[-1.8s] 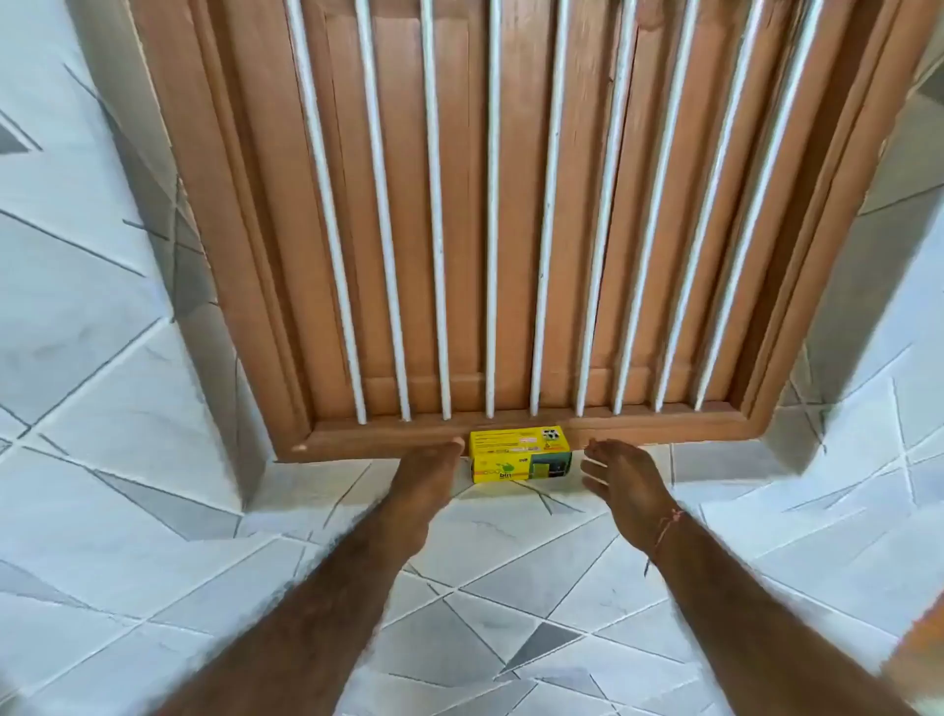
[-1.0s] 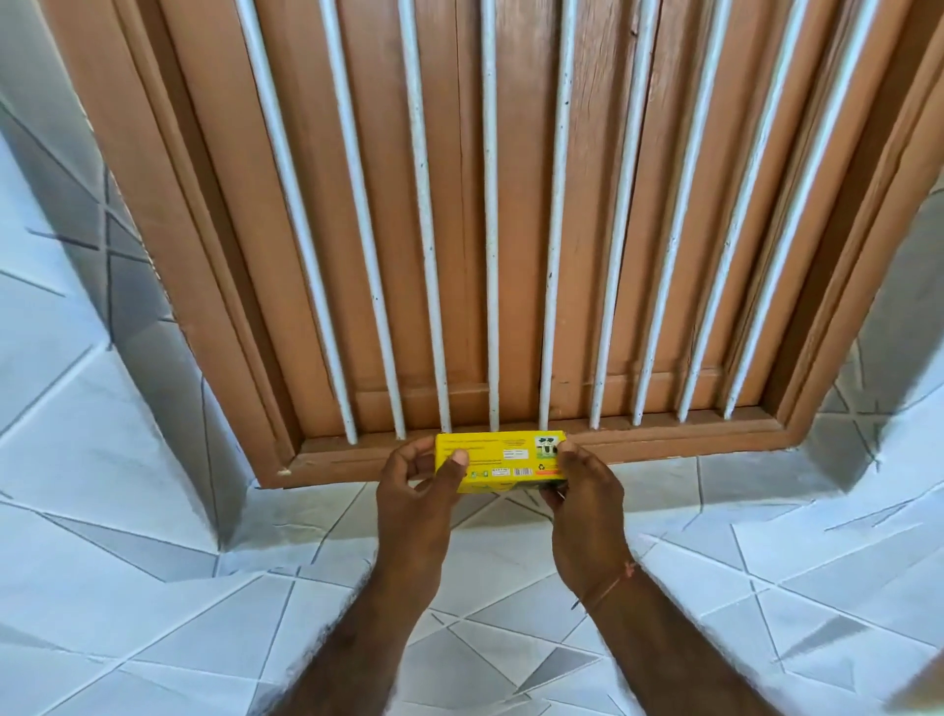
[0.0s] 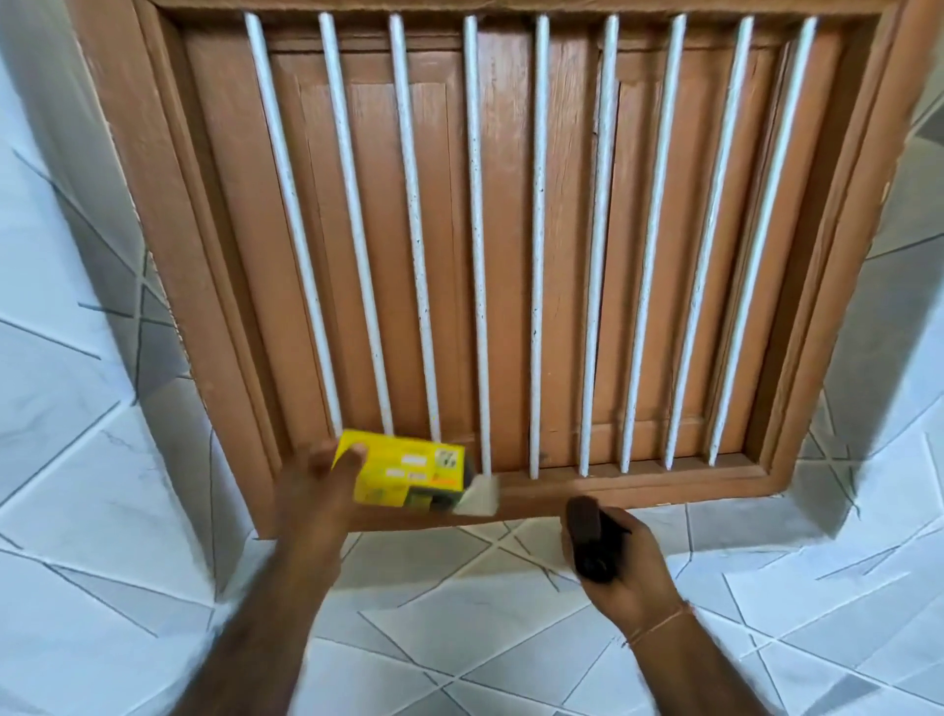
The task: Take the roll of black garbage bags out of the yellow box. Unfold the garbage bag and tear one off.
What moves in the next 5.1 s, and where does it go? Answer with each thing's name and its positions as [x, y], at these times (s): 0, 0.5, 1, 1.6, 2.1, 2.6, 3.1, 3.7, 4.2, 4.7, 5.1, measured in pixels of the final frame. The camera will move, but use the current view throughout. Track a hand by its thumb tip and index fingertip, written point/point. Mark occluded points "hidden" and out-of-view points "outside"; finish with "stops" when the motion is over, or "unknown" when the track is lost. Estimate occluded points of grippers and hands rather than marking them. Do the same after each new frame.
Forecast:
yellow cardboard box: [401, 471] [384, 549] stops
roll of black garbage bags: [593, 540] [554, 542] [554, 554] [545, 522] [598, 532] [568, 527] [586, 544] [594, 535] [615, 528] [615, 536] [594, 531]
black garbage bag: hidden hidden [478, 485] [431, 580] [448, 544] [461, 598] [449, 568] [449, 574] [463, 590] [511, 610] [527, 617]
left hand: [377, 437]/[355, 445] [441, 484]/[426, 474] [446, 455]/[458, 458] [483, 438]/[466, 409] [446, 484]/[427, 498] [519, 523]/[524, 520] [487, 497]/[481, 512] [458, 513]/[456, 526] [523, 519]/[497, 530] [554, 489]/[555, 509] [549, 483]/[559, 509]
right hand: [578, 504]/[572, 499] [539, 501]/[572, 486] [545, 499]/[517, 511] [510, 523]/[497, 494] [553, 513]/[537, 499] [526, 515]/[505, 485] [548, 503]/[530, 500] [553, 490]/[542, 482] [571, 462]/[564, 466] [556, 466]/[555, 478] [552, 457]/[554, 469]

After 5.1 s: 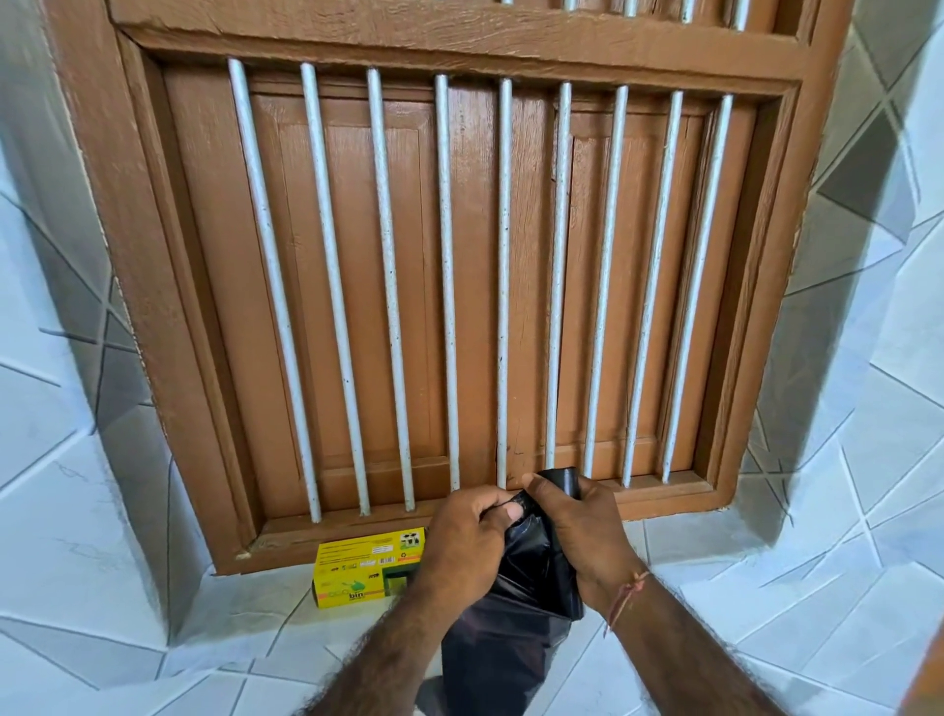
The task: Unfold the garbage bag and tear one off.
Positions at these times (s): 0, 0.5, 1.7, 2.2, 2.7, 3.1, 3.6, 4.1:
yellow cardboard box: [370, 567] [370, 567] [370, 567] [377, 560] [382, 555] [405, 559] [420, 534] [430, 522]
roll of black garbage bags: [561, 546] [540, 537] [528, 526] [601, 498] [526, 542] [525, 523] [495, 501] [474, 499]
black garbage bag: [499, 635] [494, 629] [475, 627] [403, 619] [397, 679] [384, 676] [394, 661] [413, 646]
left hand: [517, 502]/[528, 526] [495, 489]/[499, 513] [477, 500]/[465, 537] [371, 512]/[373, 544] [397, 578]/[420, 536] [410, 582]/[441, 525] [440, 566]/[436, 486] [458, 558]/[444, 461]
right hand: [520, 477]/[522, 488] [504, 469]/[511, 483] [495, 456]/[496, 471] [590, 433]/[592, 450] [525, 525]/[538, 503] [519, 497]/[549, 491] [488, 487]/[518, 466] [471, 502]/[487, 468]

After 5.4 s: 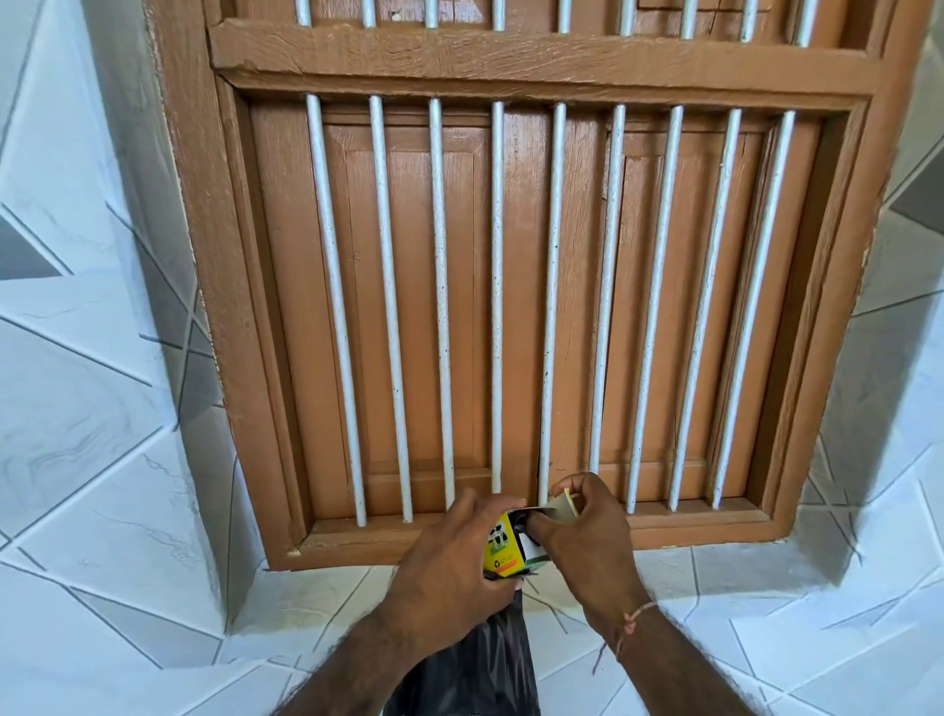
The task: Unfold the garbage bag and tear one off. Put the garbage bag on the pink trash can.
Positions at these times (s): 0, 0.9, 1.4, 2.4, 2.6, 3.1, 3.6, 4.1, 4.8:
yellow cardboard box: [504, 546] [507, 531] [507, 532] [536, 572] [531, 575] stops
black garbage bag: [475, 667] [479, 669] [472, 666] [436, 647] [416, 645] [422, 575] [430, 657] outside hidden
left hand: [530, 577]/[528, 495] [533, 554]/[520, 476] [530, 549]/[524, 472] [477, 532]/[453, 479] [436, 517]/[422, 491] [372, 455]/[395, 468] [311, 428]/[359, 454] outside unknown
right hand: [519, 513]/[546, 498] [532, 513]/[527, 512] [531, 517]/[533, 511] [586, 546]/[584, 550] [579, 549]/[588, 564] [374, 712]/[422, 579] outside outside unknown

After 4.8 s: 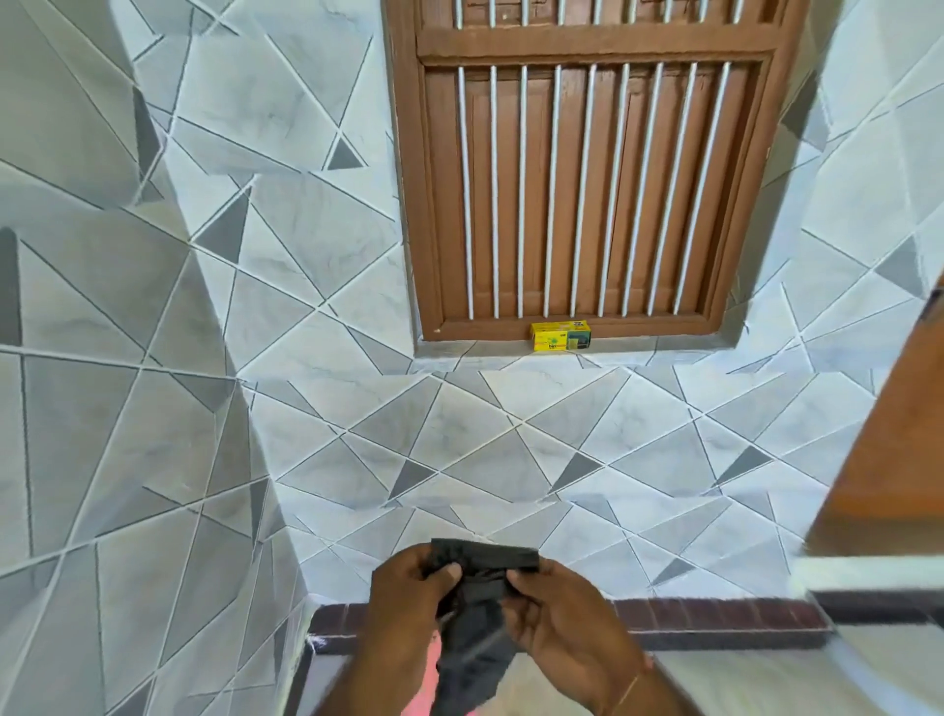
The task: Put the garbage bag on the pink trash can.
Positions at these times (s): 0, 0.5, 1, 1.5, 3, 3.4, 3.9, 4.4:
black garbage bag: [475, 620] [472, 667] [583, 631] [548, 679] [523, 671] [544, 613] [539, 617] [536, 615]
left hand: [455, 577]/[470, 559] [484, 528]/[465, 589] [516, 560]/[510, 569] [518, 549]/[537, 578] [442, 636]/[456, 597] [412, 632]/[425, 600] [440, 559]/[437, 543] [425, 626]/[407, 587]
right hand: [498, 587]/[495, 571] [491, 598]/[483, 568] [591, 516]/[582, 522] [541, 573]/[558, 612] [591, 549]/[585, 536] [646, 544]/[626, 530] [649, 519]/[639, 501] [692, 538]/[675, 513]

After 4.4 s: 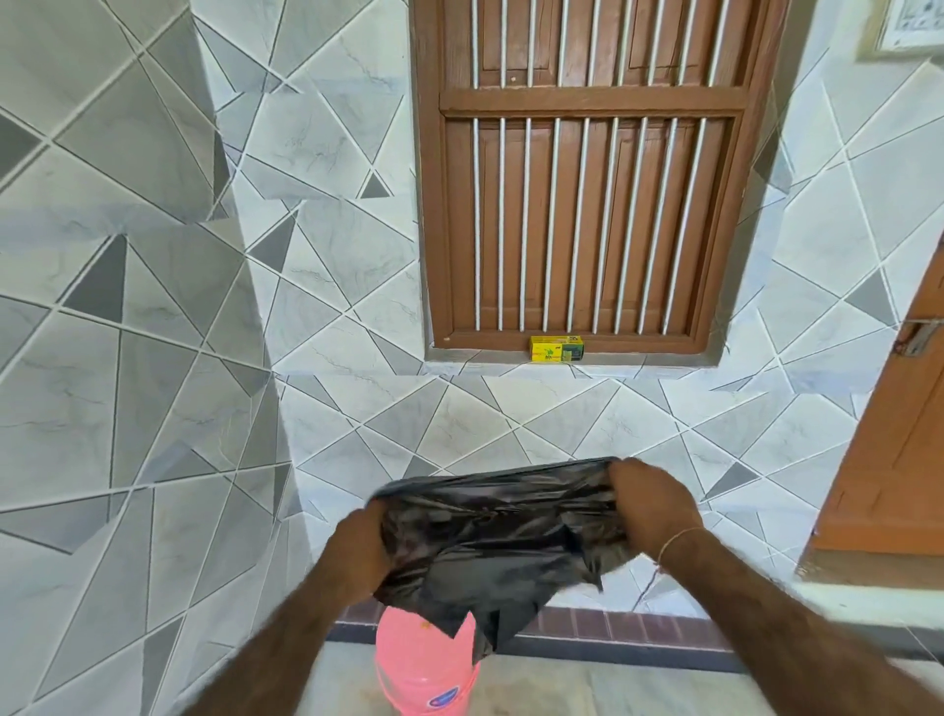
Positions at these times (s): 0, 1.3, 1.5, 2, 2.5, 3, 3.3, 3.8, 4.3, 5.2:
black garbage bag: [494, 546] [487, 637] [494, 613] [508, 557] [530, 661] [533, 634] [500, 640] [383, 483] [366, 503] [367, 537]
left hand: [407, 547]/[396, 521] [350, 597]/[343, 583] [355, 594]/[350, 589] [379, 617]/[383, 603] [412, 647]/[397, 644] [408, 657]/[402, 637] [383, 672]/[392, 654] [281, 502]/[279, 494] [265, 528]/[262, 521] [292, 553]/[292, 557]
right hand: [624, 494]/[614, 477] [618, 564]/[627, 578] [618, 559]/[618, 552] [626, 585]/[596, 534] [616, 571]/[631, 589] [623, 599]/[620, 563] [602, 607]/[584, 567] [489, 481]/[476, 446] [461, 494]/[451, 462] [444, 490]/[446, 483]

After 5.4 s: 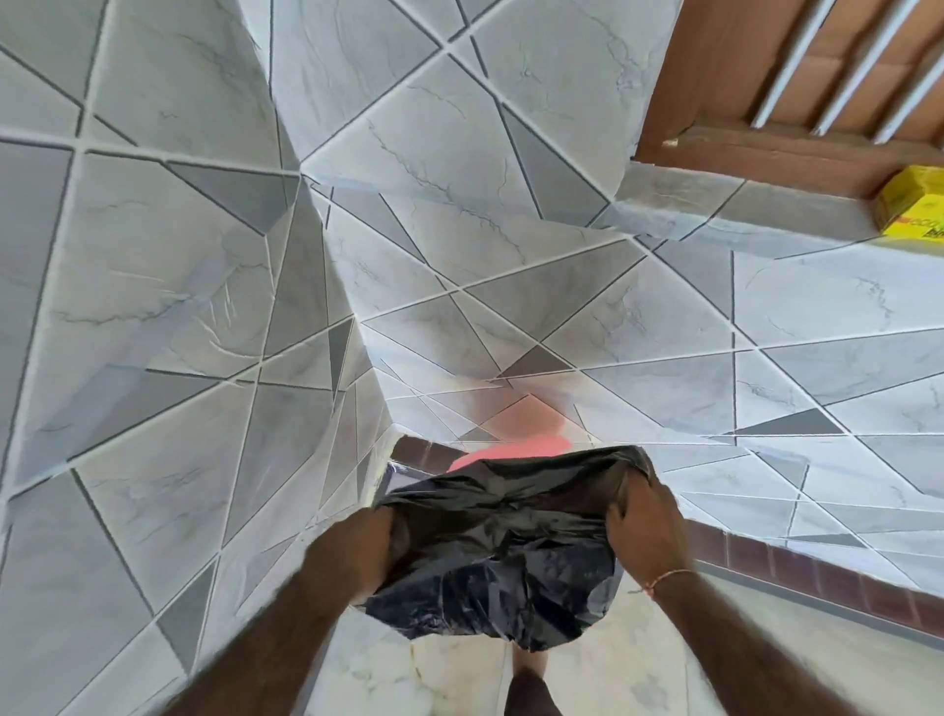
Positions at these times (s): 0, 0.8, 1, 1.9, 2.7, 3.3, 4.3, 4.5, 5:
black garbage bag: [501, 543] [527, 482] [520, 489] [523, 542] [515, 545] [516, 528] [515, 564] [513, 548] [507, 539]
left hand: [393, 544]/[388, 531] [471, 521]/[470, 503] [486, 542]/[488, 528] [458, 574]/[458, 545] [445, 550]/[440, 523] [468, 488]/[469, 480] [445, 558]/[452, 550] [450, 547]/[461, 538] [457, 552]/[454, 540]
right hand: [620, 510]/[620, 486] [601, 507]/[584, 467] [573, 514]/[565, 484] [610, 569]/[610, 538] [576, 555]/[592, 524] [571, 488]/[567, 481] [582, 576]/[580, 569] [577, 574]/[577, 579] [560, 615]/[555, 599]

